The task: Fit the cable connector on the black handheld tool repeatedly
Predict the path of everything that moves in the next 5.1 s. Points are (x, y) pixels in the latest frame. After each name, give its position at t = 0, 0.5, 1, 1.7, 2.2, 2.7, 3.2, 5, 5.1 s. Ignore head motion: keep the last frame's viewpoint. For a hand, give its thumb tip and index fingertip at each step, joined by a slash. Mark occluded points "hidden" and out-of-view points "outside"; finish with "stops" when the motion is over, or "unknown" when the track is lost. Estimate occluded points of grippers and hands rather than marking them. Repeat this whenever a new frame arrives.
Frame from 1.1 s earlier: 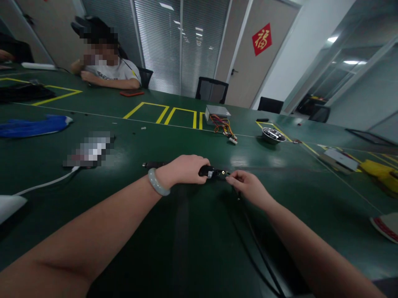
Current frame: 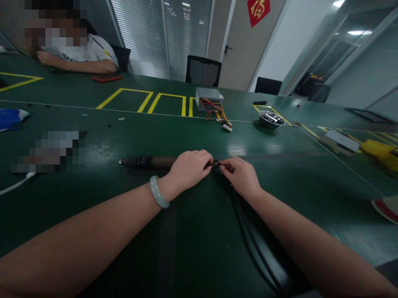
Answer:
black electric screwdriver: (167, 162) (163, 164) (162, 164) (161, 163) (276, 161) (287, 164) (316, 175) (306, 166) (295, 161)
black cable with metal connector: (243, 219) (242, 221) (242, 222) (240, 218) (304, 221) hidden hidden hidden hidden
left hand: (212, 167)/(211, 164) (211, 167)/(211, 164) (212, 167)/(210, 165) (212, 170)/(215, 163) (209, 172)/(214, 160) (208, 171)/(209, 156) (203, 176)/(211, 162) (209, 170)/(210, 151) (210, 167)/(211, 147)
right hand: (224, 167)/(220, 164) (222, 168)/(219, 165) (220, 168)/(217, 166) (216, 164)/(218, 164) (304, 178)/(306, 180) unknown

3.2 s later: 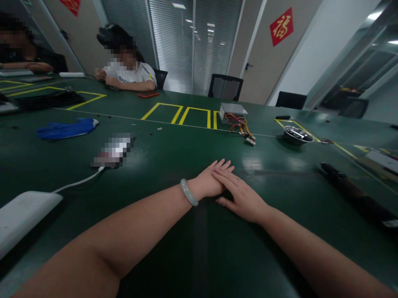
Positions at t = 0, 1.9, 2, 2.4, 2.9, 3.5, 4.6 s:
black electric screwdriver: (359, 199) (341, 189) (327, 182) (240, 173) (216, 178) (203, 174) (201, 173)
black cable with metal connector: hidden hidden hidden (296, 207) (297, 229) (266, 222) (260, 217)
left hand: (230, 186)/(237, 174) (239, 181)/(238, 163) (241, 178)/(240, 160) (251, 183)/(253, 162) (246, 196)/(254, 181) (231, 190)/(232, 180) (241, 186)/(238, 182)
right hand: (218, 202)/(214, 174) (371, 176)/(360, 179) (349, 172)/(353, 188) (249, 168)/(244, 173) (271, 207)/(274, 203) (251, 196)/(250, 195) (247, 191)/(248, 189)

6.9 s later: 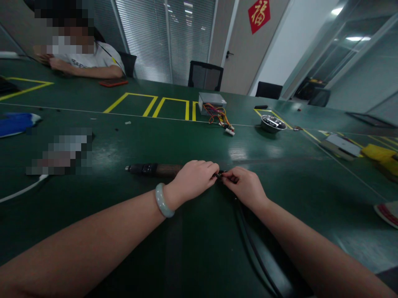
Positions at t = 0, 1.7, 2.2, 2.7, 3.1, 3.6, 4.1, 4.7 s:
black electric screwdriver: (172, 171) (318, 176) (328, 175) (314, 155) stops
black cable with metal connector: (244, 225) (324, 238) hidden hidden hidden hidden hidden hidden
left hand: (217, 178)/(215, 175) (215, 180)/(215, 161) (215, 179)/(214, 162) (216, 190)/(211, 168) (213, 198)/(218, 173) (212, 198)/(221, 176) (209, 198)/(216, 172) (214, 198)/(225, 177)
right hand: (226, 180)/(224, 178) (337, 207)/(341, 214) (311, 182)/(325, 175) (178, 216)/(173, 177) (183, 213)/(176, 176) (184, 211)/(176, 176) unknown

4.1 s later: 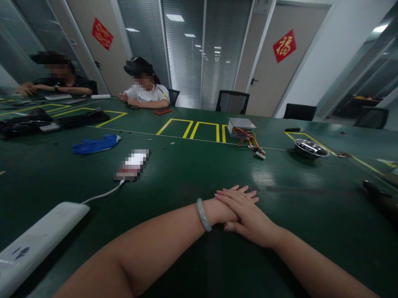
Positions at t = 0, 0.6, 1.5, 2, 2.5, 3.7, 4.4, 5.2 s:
black electric screwdriver: (384, 200) (384, 200) (384, 200) (384, 200) hidden (230, 194) (220, 190) (210, 181)
black cable with metal connector: hidden hidden hidden hidden hidden hidden (320, 252) (276, 195)
left hand: (244, 222)/(249, 196) (249, 223)/(260, 203) (255, 215)/(261, 199) (256, 215)/(262, 199) (256, 216)/(263, 200) (261, 225)/(273, 189) (252, 210)/(260, 194) (243, 195)/(243, 181)

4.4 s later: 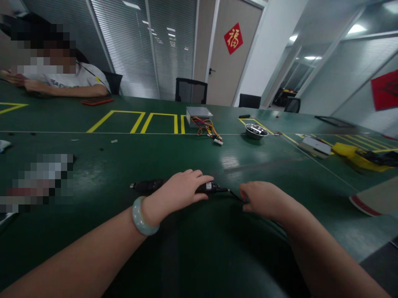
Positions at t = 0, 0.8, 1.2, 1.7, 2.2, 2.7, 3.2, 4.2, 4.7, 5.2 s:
black electric screwdriver: (173, 186) (161, 180) (165, 186) (170, 183) (170, 184) (167, 184) (165, 185) (259, 179) (290, 177) (286, 178)
black cable with metal connector: (261, 215) (233, 179) (226, 181) (221, 179) (220, 180) (217, 182) (214, 181) hidden hidden hidden
left hand: (207, 197)/(214, 179) (198, 185)/(198, 171) (204, 190)/(204, 184) (206, 188)/(205, 183) (206, 188)/(206, 185) (207, 187)/(205, 186) (207, 188)/(205, 186) (211, 198)/(214, 179) (209, 199)/(210, 178) (217, 217)/(221, 189)
right hand: (248, 208)/(246, 201) (235, 172)/(232, 171) (222, 181)/(218, 179) (218, 184)/(219, 183) (218, 186)/(217, 184) (217, 187)/(217, 186) (215, 184)/(213, 185) unknown

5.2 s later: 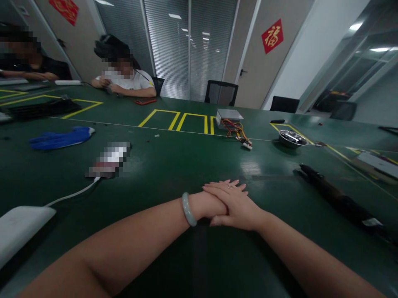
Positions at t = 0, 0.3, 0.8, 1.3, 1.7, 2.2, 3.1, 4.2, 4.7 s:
black electric screwdriver: (341, 199) (341, 199) (341, 199) (341, 199) (340, 195) (341, 197) (212, 187) (211, 190) (219, 186)
black cable with metal connector: hidden hidden hidden (393, 249) (393, 249) outside (283, 206) (285, 198) (267, 195)
right hand: (211, 231)/(203, 189) (214, 229)/(205, 189) (214, 227)/(205, 189) (217, 230)/(207, 189) (306, 173)/(319, 166) (362, 191)/(354, 204) (229, 178)/(225, 166) (259, 189)/(255, 186) (253, 195)/(250, 194)

